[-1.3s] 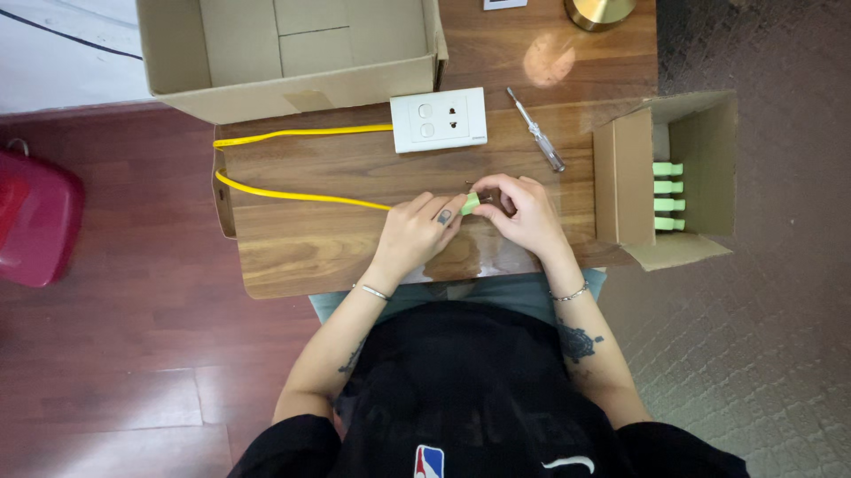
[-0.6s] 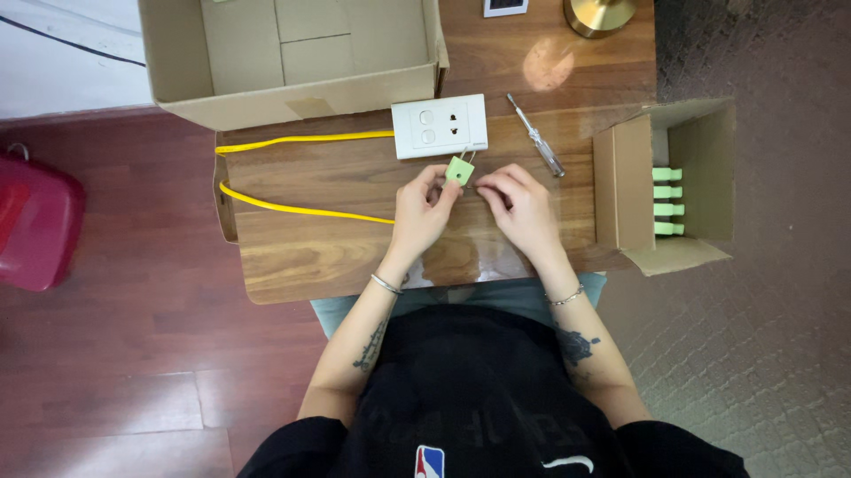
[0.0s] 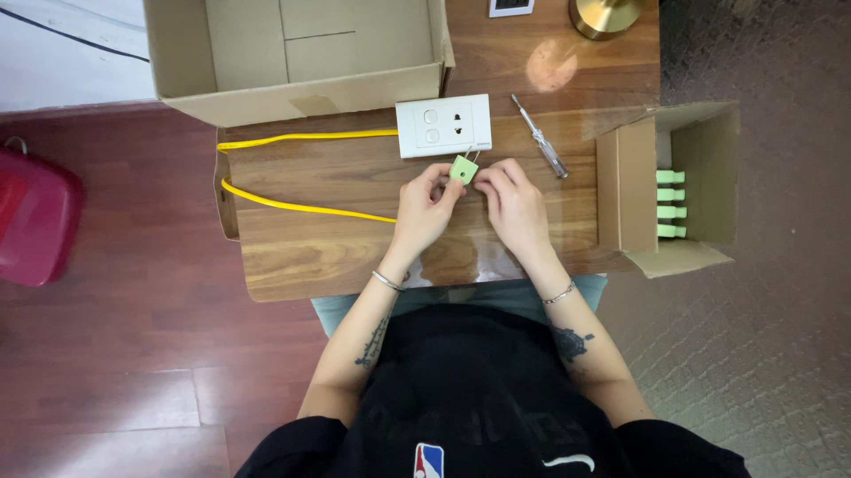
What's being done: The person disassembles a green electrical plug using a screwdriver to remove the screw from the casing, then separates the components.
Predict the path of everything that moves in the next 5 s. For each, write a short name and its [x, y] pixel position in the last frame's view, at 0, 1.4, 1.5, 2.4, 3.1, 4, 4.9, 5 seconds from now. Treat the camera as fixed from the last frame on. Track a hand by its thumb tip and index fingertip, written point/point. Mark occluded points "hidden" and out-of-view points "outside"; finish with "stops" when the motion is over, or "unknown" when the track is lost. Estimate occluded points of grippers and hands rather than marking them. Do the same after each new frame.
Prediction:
clear-handled screwdriver: [540, 137] [540, 137] [538, 135] [552, 190] [513, 192] [504, 188] stops
right hand: [480, 181]/[478, 182] [514, 163]/[522, 154] [536, 159]/[548, 150] [557, 197]/[561, 191] [522, 203]/[520, 198] [509, 192]/[513, 178] stops

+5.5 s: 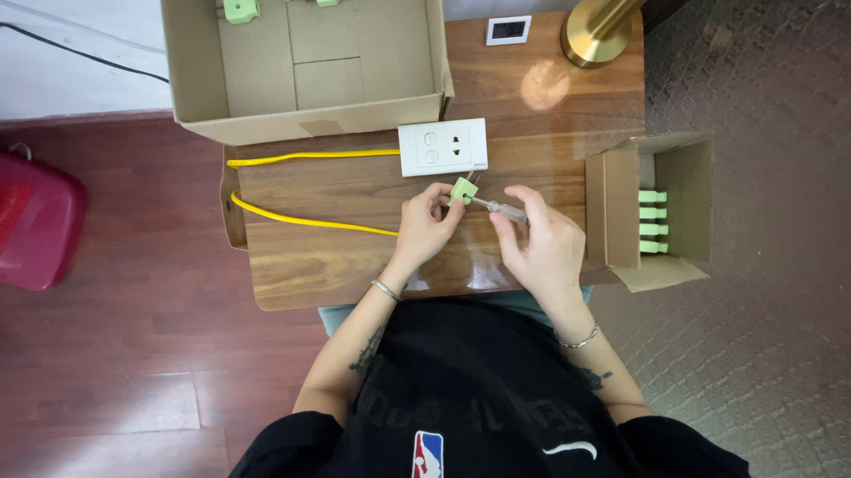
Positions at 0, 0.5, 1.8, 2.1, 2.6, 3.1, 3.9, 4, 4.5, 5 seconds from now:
clear-handled screwdriver: [499, 207] [497, 210] [496, 217] stops
right hand: [495, 214]/[506, 195] [502, 211]/[504, 195] [502, 215]/[501, 207] [499, 222]/[502, 210] [499, 213]/[503, 208] [504, 220]/[506, 215] stops

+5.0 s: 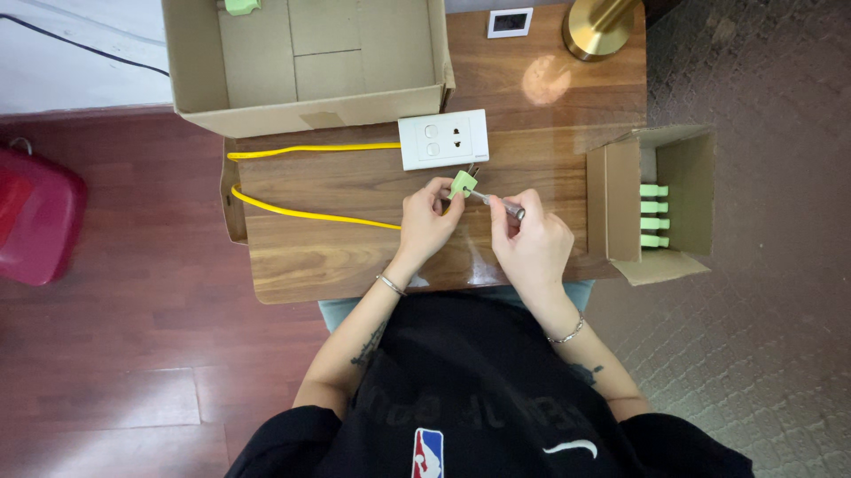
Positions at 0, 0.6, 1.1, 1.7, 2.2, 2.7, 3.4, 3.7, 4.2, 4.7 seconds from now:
green plug with yellow cord: [464, 183] [465, 184] [466, 186] [466, 187] [469, 181] [476, 144] [463, 132] stops
clear-handled screwdriver: [495, 202] [504, 202] [538, 162] [532, 153] stops
left hand: [457, 199]/[457, 190] [459, 200]/[460, 189] [460, 201]/[461, 189] [459, 201]/[460, 190] [462, 201]/[463, 196] [450, 195]/[457, 182] [440, 154]/[419, 128] [440, 153]/[424, 128] stops
right hand: [492, 202]/[508, 207] [506, 198]/[521, 210] [539, 179]/[552, 179] [526, 170]/[540, 170] [470, 202]/[465, 192] [465, 149]/[468, 136] [449, 135]/[459, 123] stops

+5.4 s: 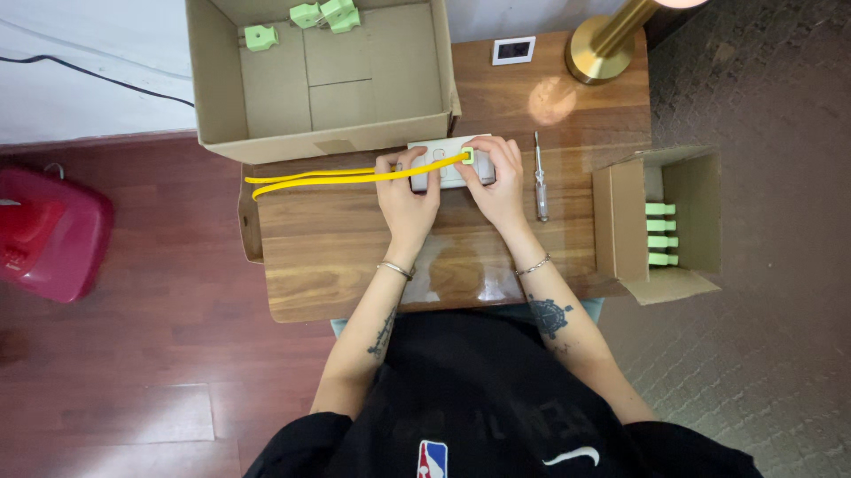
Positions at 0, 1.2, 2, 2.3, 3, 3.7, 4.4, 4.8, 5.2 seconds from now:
left hand: [433, 167]/[425, 150] [437, 168]/[423, 155] [443, 171]/[427, 150] [464, 189]/[431, 148] stops

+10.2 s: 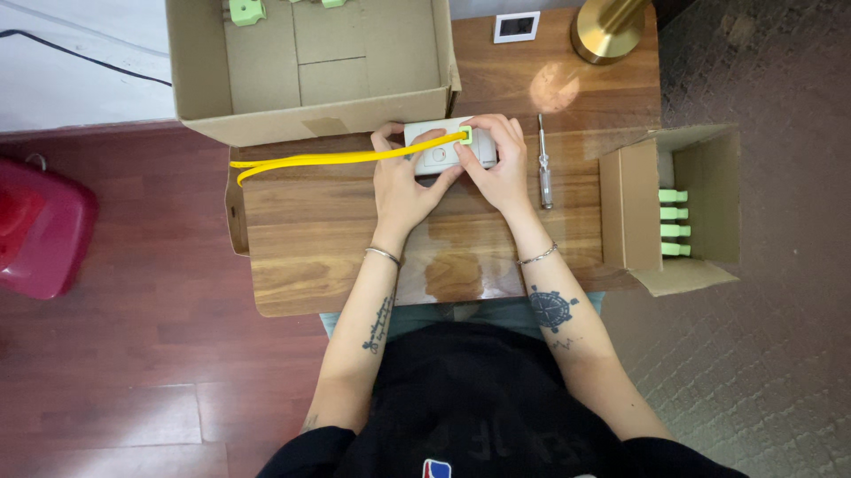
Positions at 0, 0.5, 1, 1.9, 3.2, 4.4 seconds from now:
left hand: [463, 170]/[442, 131] [435, 150]/[418, 138] [439, 150]/[418, 141] [457, 159]/[429, 128] stops

